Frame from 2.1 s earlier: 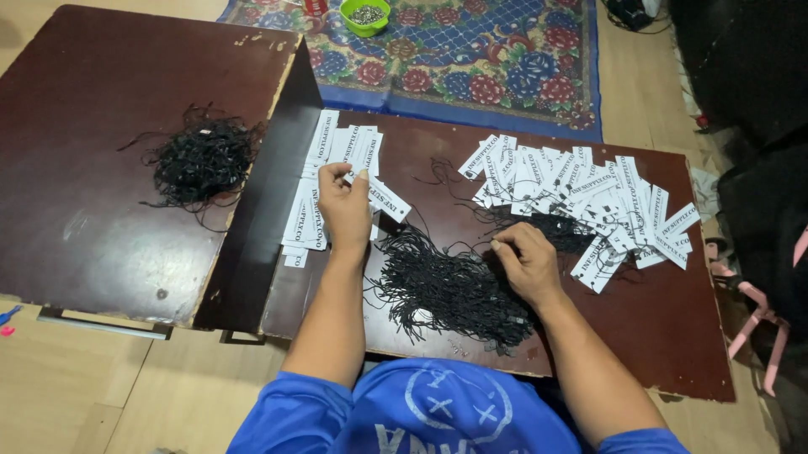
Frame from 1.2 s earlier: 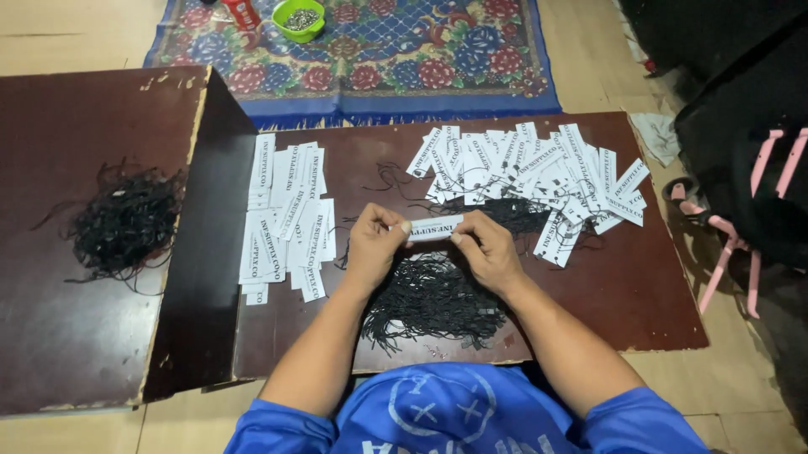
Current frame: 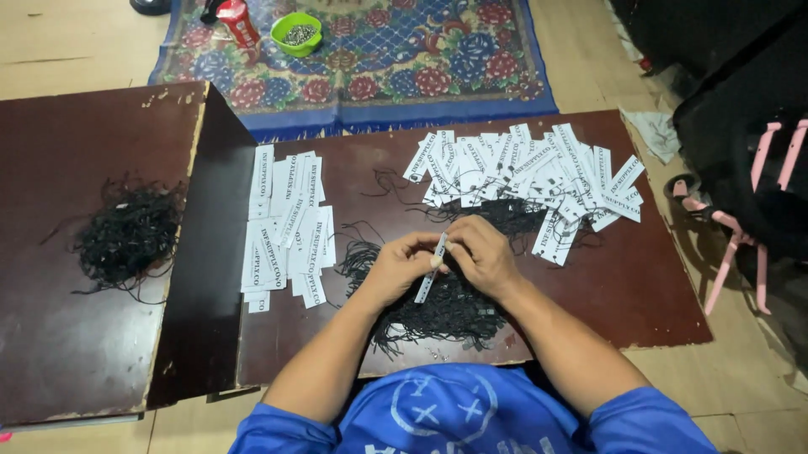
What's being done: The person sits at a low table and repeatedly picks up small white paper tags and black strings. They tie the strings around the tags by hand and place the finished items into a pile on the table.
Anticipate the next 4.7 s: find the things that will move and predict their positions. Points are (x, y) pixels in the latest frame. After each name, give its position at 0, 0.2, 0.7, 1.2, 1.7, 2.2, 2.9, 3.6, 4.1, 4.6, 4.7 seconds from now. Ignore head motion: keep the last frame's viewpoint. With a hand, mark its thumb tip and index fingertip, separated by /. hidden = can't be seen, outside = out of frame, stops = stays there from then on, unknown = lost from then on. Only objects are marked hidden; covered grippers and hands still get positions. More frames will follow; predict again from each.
white printed paper tag: (431, 269) (430, 271) (429, 285) (425, 291) (414, 297) (405, 294) (417, 286) (426, 241) (447, 209) (465, 194) (470, 191)
thin black string: hidden hidden (437, 254) (438, 252) (440, 251) (437, 251) (435, 250) (429, 242) (414, 229) (433, 228) (435, 226)
left hand: (442, 261)/(443, 238) (434, 246)/(443, 240) (434, 250)/(435, 251) (435, 251)/(436, 254) (437, 249)/(437, 251) (433, 247)/(433, 254) (431, 248)/(431, 255) (403, 229)/(404, 230) (351, 207)/(348, 213) (399, 236)/(388, 234) (398, 236)/(389, 237)
right hand: (447, 240)/(447, 242) (444, 246)/(446, 248) (440, 254)/(441, 255) (441, 252)/(444, 253) (440, 251)/(445, 250) (437, 254)/(441, 254) (437, 253)/(433, 251) (451, 244)/(450, 245) (460, 231)/(463, 233) (478, 219)/(475, 222) (481, 215)/(479, 217)

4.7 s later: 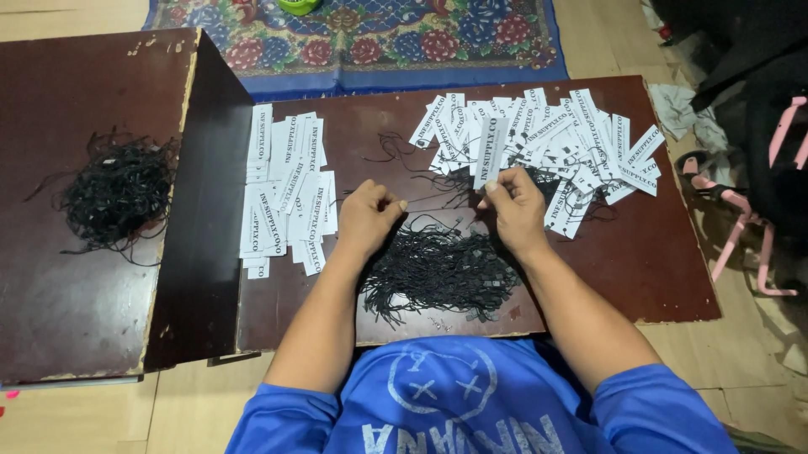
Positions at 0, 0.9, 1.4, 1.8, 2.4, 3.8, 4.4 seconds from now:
white printed paper tag: (489, 153) (480, 135) stops
thin black string: (442, 195) (461, 187) hidden hidden hidden hidden hidden
thin black string: hidden hidden hidden (418, 221) (436, 214) (447, 188) (460, 210)
left hand: (403, 205)/(393, 206) (377, 185)/(376, 181) (408, 214)/(405, 211) (408, 228)/(402, 223) (425, 219)/(429, 211) (384, 187)/(390, 193) (441, 226)/(440, 229)
right hand: (491, 185)/(488, 187) (503, 165)/(510, 152) (466, 197)/(463, 193) (471, 196)/(467, 192) (446, 226)/(445, 215) (524, 173)/(510, 174) (491, 194)/(479, 191)

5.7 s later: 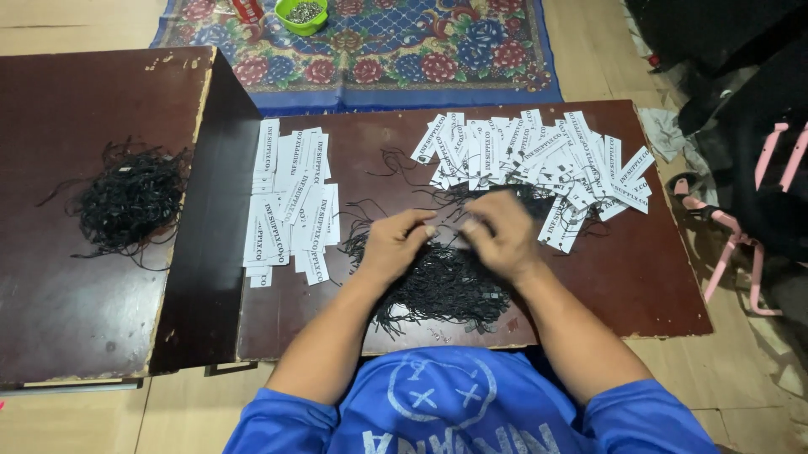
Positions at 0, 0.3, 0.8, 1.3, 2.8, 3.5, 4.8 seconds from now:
white printed paper tag: (295, 199) (295, 199) (295, 199) (294, 195) (428, 217) (431, 242) (436, 266)
left hand: (432, 228)/(436, 213) (441, 231)/(448, 211) (440, 230)/(443, 203) (304, 201)/(282, 198) (426, 221)/(424, 193) (431, 230)/(446, 219) (443, 234)/(444, 234)
right hand: (463, 222)/(464, 210) (438, 243)/(439, 238) (443, 237)/(444, 239) (445, 235)/(445, 238) (458, 223)/(458, 220) (455, 228)/(454, 229) (449, 235)/(450, 238)

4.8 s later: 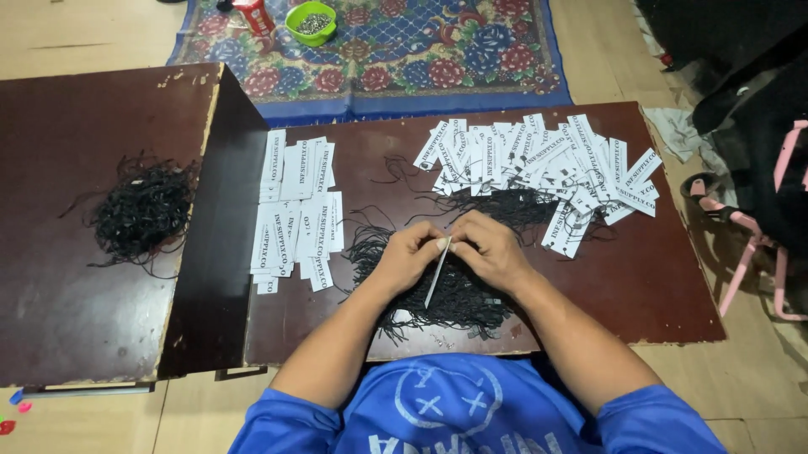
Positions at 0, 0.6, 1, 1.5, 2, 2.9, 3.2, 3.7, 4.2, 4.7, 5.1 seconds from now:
white printed paper tag: (437, 272) (443, 276) (449, 283) (432, 229) (467, 182) (547, 139) (548, 139) (521, 156) stops
thin black string: (448, 241) (444, 242) (440, 242) (442, 243) (439, 220) (486, 203) (486, 204) (478, 205) hidden hidden hidden
left hand: (444, 240)/(446, 240) (440, 238)/(441, 245) (439, 235)/(441, 244) (419, 220)/(419, 224) (385, 202)/(381, 207) (388, 203)/(387, 204) (400, 211)/(401, 214) (418, 235)/(419, 229) (422, 244)/(418, 240) (440, 244)/(430, 246) (433, 236)/(426, 238)
right hand: (450, 242)/(451, 244) (447, 243)/(449, 245) (446, 248)/(438, 242) (458, 239)/(459, 239) (482, 211)/(481, 213) (549, 178)/(554, 173) (549, 175)/(551, 172) (533, 181)/(548, 169) (498, 197)/(497, 190) (440, 252)/(439, 235) (562, 381)/(481, 378)

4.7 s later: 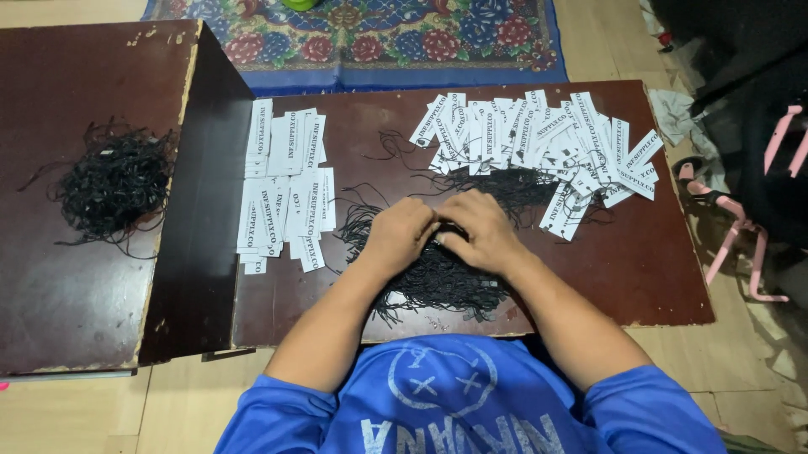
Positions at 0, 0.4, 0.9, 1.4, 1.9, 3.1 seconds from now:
thin black string: (437, 224) (430, 221) (436, 217) (439, 220) (439, 198) (440, 209)
left hand: (436, 225)/(426, 227) (429, 217)/(422, 219) (428, 216)/(425, 215) (452, 241)/(446, 193) (410, 204)/(411, 206) (418, 210)/(415, 210)
right hand: (437, 234)/(436, 216) (573, 374)/(485, 369) (454, 213)/(442, 203) (445, 216)/(445, 204) (477, 198)/(464, 192) (461, 208)/(466, 217)

